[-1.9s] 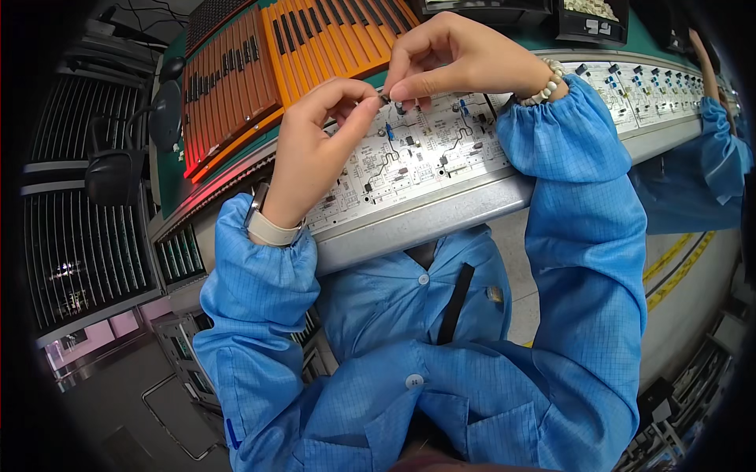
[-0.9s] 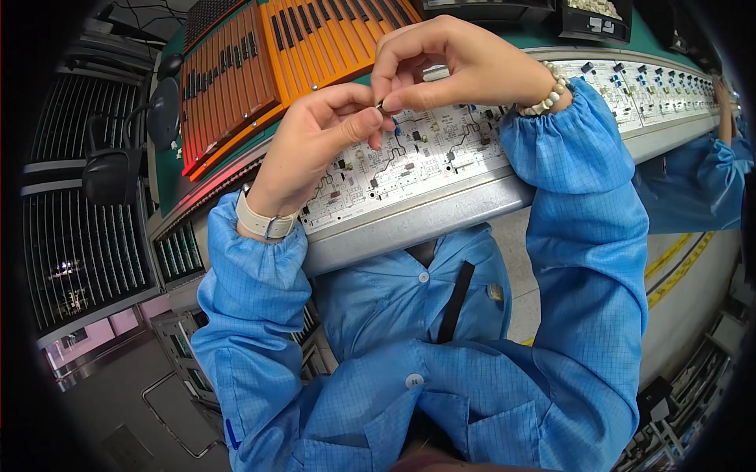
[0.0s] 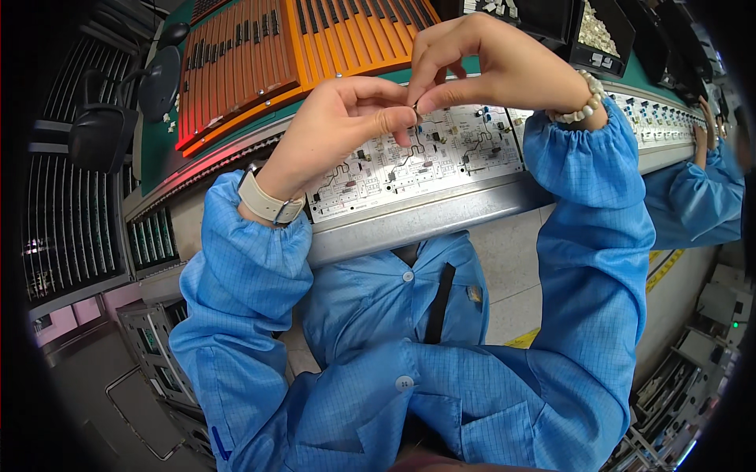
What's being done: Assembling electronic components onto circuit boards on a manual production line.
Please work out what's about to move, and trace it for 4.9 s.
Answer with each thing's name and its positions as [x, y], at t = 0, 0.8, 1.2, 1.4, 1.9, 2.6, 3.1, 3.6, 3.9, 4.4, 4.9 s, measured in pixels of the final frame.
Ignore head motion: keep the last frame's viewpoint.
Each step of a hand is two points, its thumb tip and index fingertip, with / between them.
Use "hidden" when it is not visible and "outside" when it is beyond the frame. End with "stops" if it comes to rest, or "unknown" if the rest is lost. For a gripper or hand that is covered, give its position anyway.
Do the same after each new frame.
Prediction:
white plastic connector: hidden hidden hidden hidden hidden hidden hidden outside [449, 90] [420, 172] [423, 175]
left hand: [415, 117]/[421, 111] [387, 128]/[403, 114] [386, 127]/[408, 113] [385, 126]/[407, 112] [380, 127]/[410, 113] [394, 122]/[428, 102] [398, 124]/[436, 104] [213, 157]/[211, 140] [150, 162]/[146, 162] [163, 128]/[159, 127] [169, 123]/[167, 119]
right hand: [425, 115]/[417, 103] [426, 109]/[426, 101] [427, 107]/[430, 101] [430, 104]/[431, 97] [433, 100]/[434, 92] outside [466, 7]/outside outside [458, 102]/[450, 88] [432, 173]/[426, 163] [435, 179]/[432, 169]

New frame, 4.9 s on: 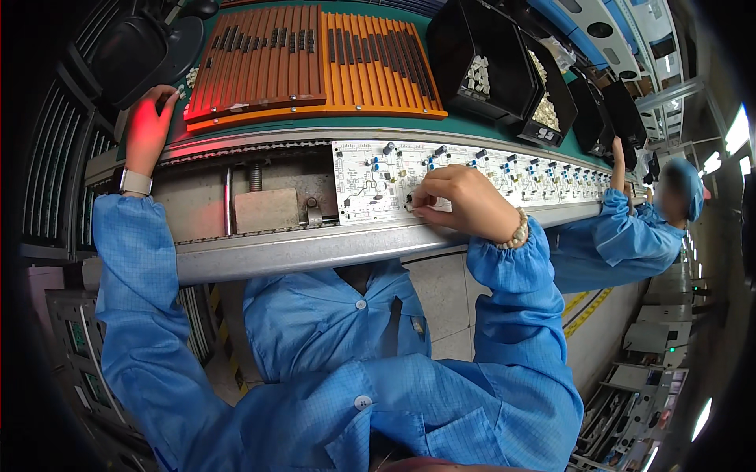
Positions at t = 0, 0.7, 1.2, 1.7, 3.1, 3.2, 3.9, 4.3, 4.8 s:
white plastic connector: hidden hidden hidden [482, 74] [426, 69] [425, 69] [368, 201] [364, 211] [372, 216]
small cream connector: hidden hidden hidden [151, 98] [351, 171] [352, 172] [353, 152] [356, 150] [360, 147]
left hand: [171, 95]/[170, 90] [165, 96]/[163, 94] [157, 95]/[160, 86] [151, 102]/[148, 97] [345, 175]/[342, 167] [346, 175]/[343, 167] [346, 159]/[346, 150] [349, 154]/[349, 146] [352, 152]/[350, 143]
right hand: [424, 209]/[423, 201] [462, 165]/[449, 153] [461, 170]/[444, 157] [482, 75]/[483, 68] [416, 74]/[422, 59] [416, 74]/[421, 59] [377, 205]/[369, 196] [371, 215]/[375, 202] [377, 221]/[386, 202]

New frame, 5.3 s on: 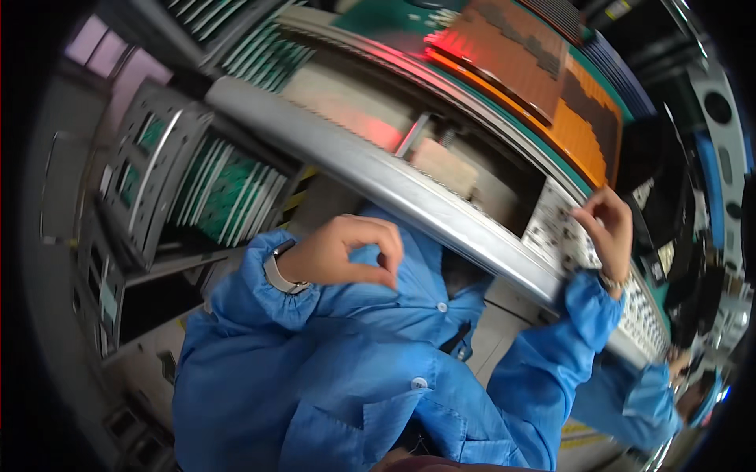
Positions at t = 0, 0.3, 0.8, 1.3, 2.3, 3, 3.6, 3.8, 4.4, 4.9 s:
white circuit board with green underside: hidden hidden hidden [274, 226] [303, 68] [352, 14] [327, 14] [328, 14] [403, 13] [411, 14]
left hand: [391, 275]/[385, 266] [251, 199]/[257, 197] [228, 212]/[236, 209] [275, 255]/[280, 251] [252, 116]/[265, 83] [255, 35]/[264, 28] [234, 45]/[240, 34] [234, 44]/[240, 31] [275, 35]/[286, 19] [284, 36]/[293, 17]
right hand: [571, 211]/[585, 214] [597, 196]/[605, 205] [604, 274]/[615, 278] [481, 335]/[501, 325] [400, 61]/[384, 65] [419, 22]/[408, 15] [396, 20]/[384, 14] [402, 20]/[390, 13] [485, 37]/[468, 23] [494, 40]/[477, 26]

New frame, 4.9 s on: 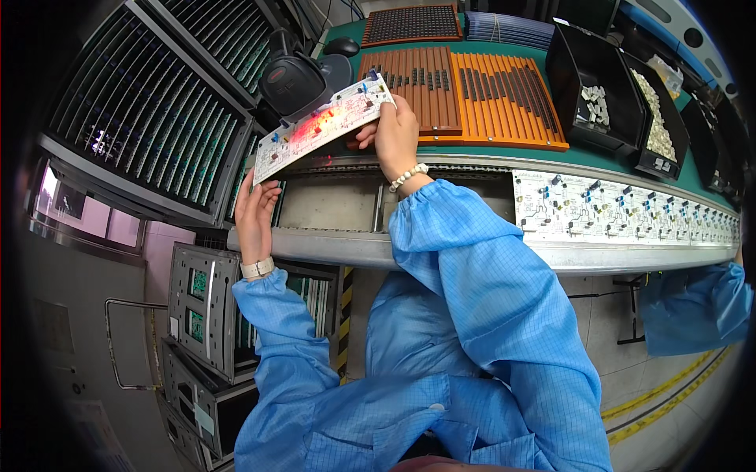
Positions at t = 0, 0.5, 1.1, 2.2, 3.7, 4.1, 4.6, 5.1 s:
white circuit board with green underside: [324, 124] [337, 116] [360, 99] [330, 126] [318, 126] [313, 135] [353, 113] [366, 100]
left hand: [256, 186]/[256, 168] [265, 182]/[269, 162] [282, 158]/[286, 139] [269, 189]/[270, 175] [265, 190]/[256, 171] [259, 192]/[255, 178] [287, 188]/[287, 165] [293, 160]/[295, 141]
right hand: [385, 101]/[372, 98] [409, 89]/[391, 89] [436, 82]/[417, 83] [391, 95]/[380, 97] [372, 97]/[363, 99] [360, 109]/[357, 110] [419, 83]/[405, 84] [436, 79]/[421, 79]

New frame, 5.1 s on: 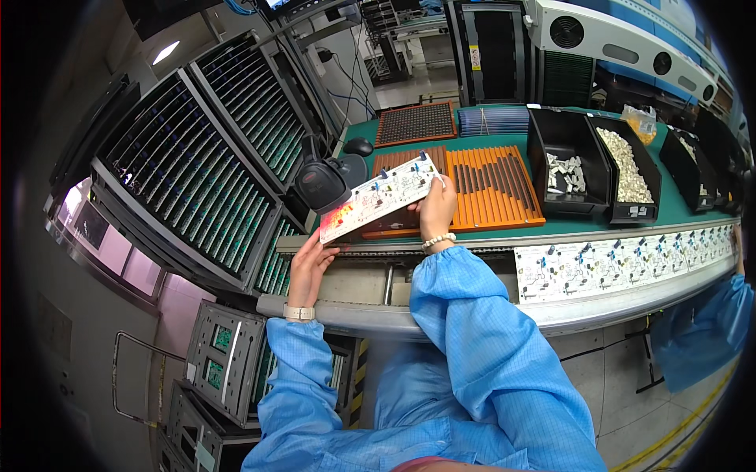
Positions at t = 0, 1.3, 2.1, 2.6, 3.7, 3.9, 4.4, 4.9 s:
white circuit board with green underside: [379, 196] [319, 229] [318, 228] [313, 232] [303, 242] [306, 239] [361, 207] [384, 189]
left hand: [319, 244]/[321, 228] [274, 267]/[272, 265] [274, 269]/[271, 266] [266, 270]/[263, 267] [254, 280]/[253, 275] [257, 277]/[256, 273] [308, 245]/[305, 238] [331, 223]/[329, 212]
right hand: [435, 175]/[423, 176] [353, 215]/[349, 211] [351, 213]/[344, 212] [348, 219]/[342, 207] [339, 226]/[333, 223] [344, 218]/[339, 220] [406, 184]/[398, 186] [442, 169]/[428, 170]

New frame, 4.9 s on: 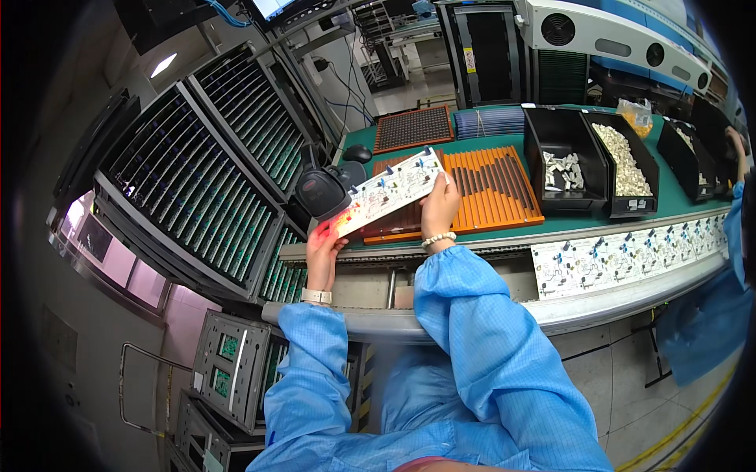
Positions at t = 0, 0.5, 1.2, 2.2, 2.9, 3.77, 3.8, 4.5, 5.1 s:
white circuit board with green underside: [384, 194] [391, 194] [413, 280] [431, 287] stops
small black chip: hidden hidden hidden hidden [471, 213] [491, 200] [494, 197] [490, 212] [486, 212]
left hand: [332, 230]/[330, 219] [339, 233]/[337, 220] [353, 279]/[351, 278] [421, 200]/[424, 193] [425, 202]/[427, 192] [462, 239]/[460, 236] [466, 247]/[464, 244] [482, 276]/[482, 269] [484, 281]/[486, 275]
right hand: [442, 171]/[428, 173] [455, 167]/[436, 169] [475, 276]/[489, 280] [482, 211]/[473, 193] [475, 213]/[473, 210] [493, 207]/[493, 201] [496, 202]/[496, 197] [493, 217]/[494, 209] [491, 217]/[491, 209]

